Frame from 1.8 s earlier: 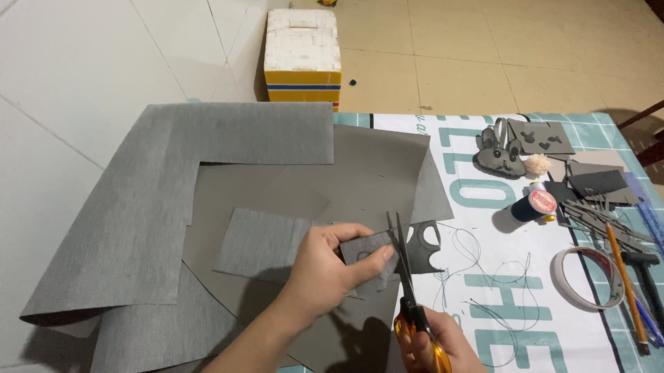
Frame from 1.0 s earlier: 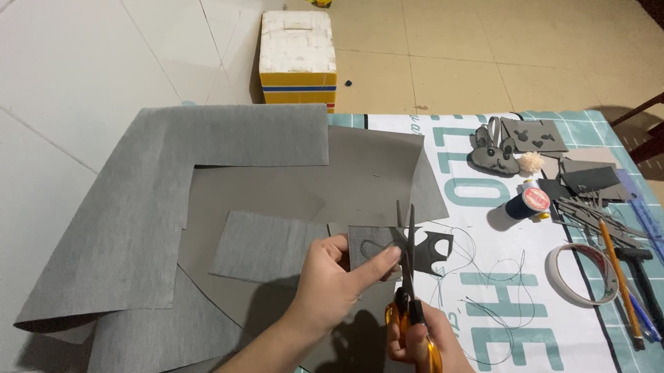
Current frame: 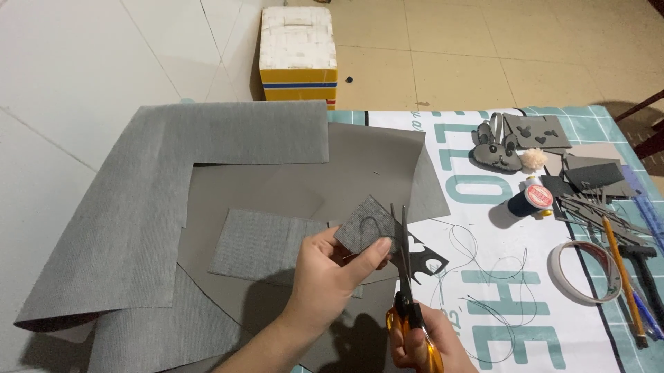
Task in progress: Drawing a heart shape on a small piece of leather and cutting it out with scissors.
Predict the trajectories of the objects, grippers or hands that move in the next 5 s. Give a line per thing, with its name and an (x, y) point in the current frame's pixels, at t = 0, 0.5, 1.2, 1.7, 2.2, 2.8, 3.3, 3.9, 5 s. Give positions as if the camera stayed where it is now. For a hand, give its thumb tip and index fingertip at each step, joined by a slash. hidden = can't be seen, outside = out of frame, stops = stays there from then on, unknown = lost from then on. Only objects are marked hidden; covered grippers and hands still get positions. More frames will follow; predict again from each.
small dark leather heart: (371, 231) (373, 235) (381, 228) (384, 229) (389, 228) (390, 232) (392, 232) (396, 237) (399, 242)
leather scrap with cut-out holes: (418, 257) (417, 264) (414, 264) (411, 256) (406, 221) (409, 225) (412, 228) (414, 233) (418, 242)
left hand: (387, 244)/(384, 255) (391, 251)/(388, 253) (391, 250)/(378, 262) (393, 255)/(380, 270) (388, 250)/(376, 264) (393, 256)/(376, 273) stops
right hand: (411, 322)/(395, 338) (413, 319)/(395, 339) (415, 327)/(387, 336) (420, 325)/(396, 338) (418, 325)/(397, 339) (422, 334)/(403, 347) (419, 324)/(394, 344) stops

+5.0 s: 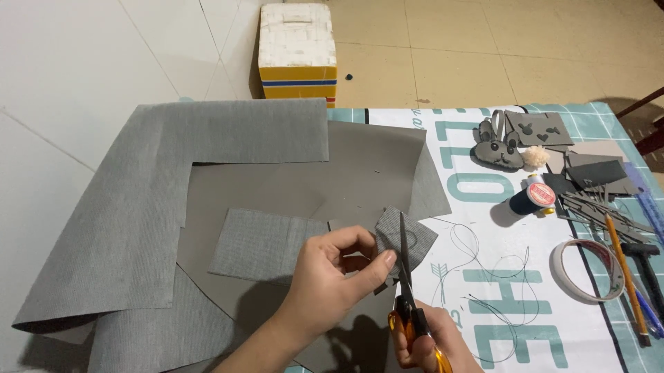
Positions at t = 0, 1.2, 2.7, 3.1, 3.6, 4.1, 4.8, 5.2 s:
small dark leather heart: (399, 240) (397, 245) (395, 253) (396, 253) (395, 253) (395, 256) stops
leather scrap with cut-out holes: (419, 240) (414, 243) (422, 256) (422, 255) (422, 255) (415, 249) stops
left hand: (393, 256)/(374, 272) (382, 239)/(374, 251) (396, 253)/(386, 268) (396, 254)/(388, 270) (398, 253)/(389, 267) (394, 252)/(385, 265) (397, 254)/(388, 271) (394, 253)/(383, 272)
right hand: (418, 327)/(398, 344) (413, 327)/(399, 338) (433, 327)/(410, 339) (430, 325)/(411, 340) (428, 326)/(409, 345) (419, 326)/(407, 338) (425, 329)/(399, 334) (423, 326)/(401, 334)

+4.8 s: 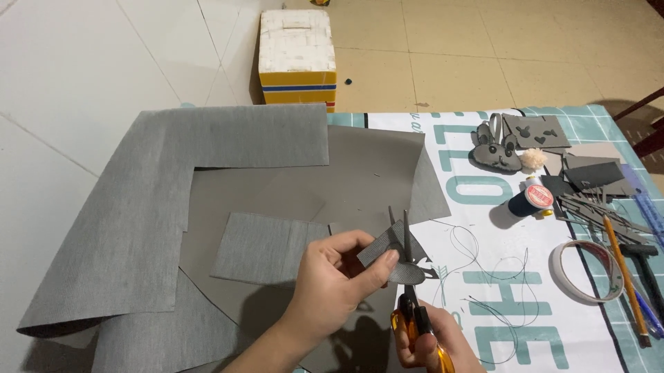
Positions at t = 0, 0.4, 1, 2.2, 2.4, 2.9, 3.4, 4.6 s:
small dark leather heart: (395, 260) (393, 260) (391, 256) (389, 256) (389, 258) (383, 252) stops
left hand: (396, 256)/(388, 272) (394, 254)/(382, 273) (392, 249)/(394, 255) (395, 254)/(402, 246) (399, 256)/(404, 257) (394, 253)/(358, 277) (394, 253)/(372, 274) (397, 257)/(394, 266)

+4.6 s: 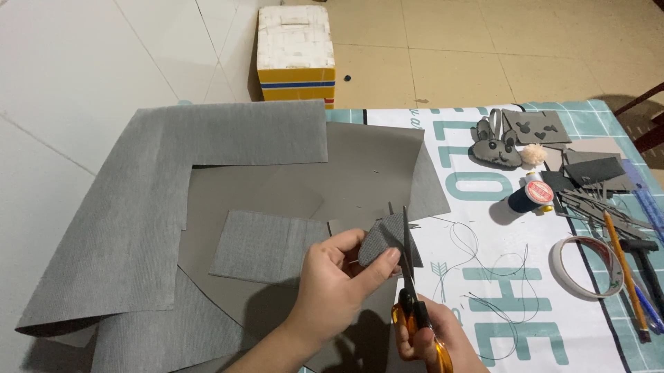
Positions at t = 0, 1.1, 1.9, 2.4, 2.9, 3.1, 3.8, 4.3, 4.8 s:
small dark leather heart: (380, 246) (375, 241) (375, 241) (378, 245) (377, 243) (377, 244) (382, 251) (382, 251) (389, 260)
right hand: (418, 319)/(400, 332) (418, 330)/(402, 341) (417, 328)/(399, 338) (424, 335)/(400, 343) (414, 327)/(399, 337) (412, 324)/(402, 335) (418, 324)/(396, 336) (408, 325)/(398, 332) (420, 322)/(399, 335)

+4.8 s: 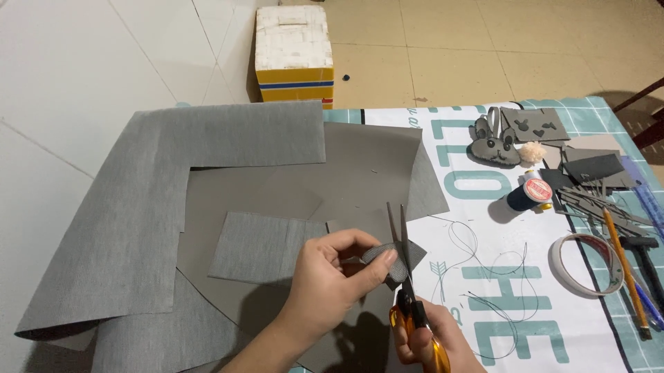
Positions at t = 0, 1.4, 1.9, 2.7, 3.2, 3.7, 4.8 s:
orange-handled scissors: (408, 289) hidden hidden (467, 206) (446, 190) stops
small dark leather heart: (386, 260) (394, 235) (382, 237) (372, 233) (367, 229) (364, 225) (350, 216)
leather scrap with cut-out holes: (415, 254) (381, 295) (381, 295) (381, 295) (381, 295) (367, 291) (652, 207)
left hand: (394, 258)/(388, 263) (394, 259)/(398, 235) (364, 229)/(386, 238) (364, 237)/(364, 223) (351, 221)/(358, 214) (348, 215)/(358, 210) (334, 203)/(341, 205)

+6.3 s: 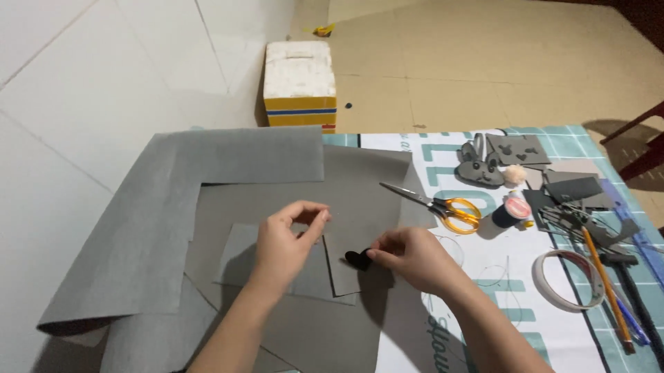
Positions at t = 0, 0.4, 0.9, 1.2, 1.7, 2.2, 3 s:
small dark leather heart: (359, 259) (353, 259) (358, 252) (362, 241) stops
gray-brown leather square: (356, 267) (356, 267) (356, 256) (362, 243) stops
left hand: (328, 216)/(328, 214) (335, 247)/(320, 264) (352, 248)/(338, 226) (355, 235)/(349, 220) (353, 233)/(349, 219) (347, 226)/(350, 228) (356, 236)/(355, 230)
right hand: (372, 255)/(374, 253) (365, 256)/(371, 254) (366, 248)/(379, 246) (374, 235)/(368, 237) (371, 232)/(369, 242) (371, 234)/(365, 232) (373, 230)/(370, 233)

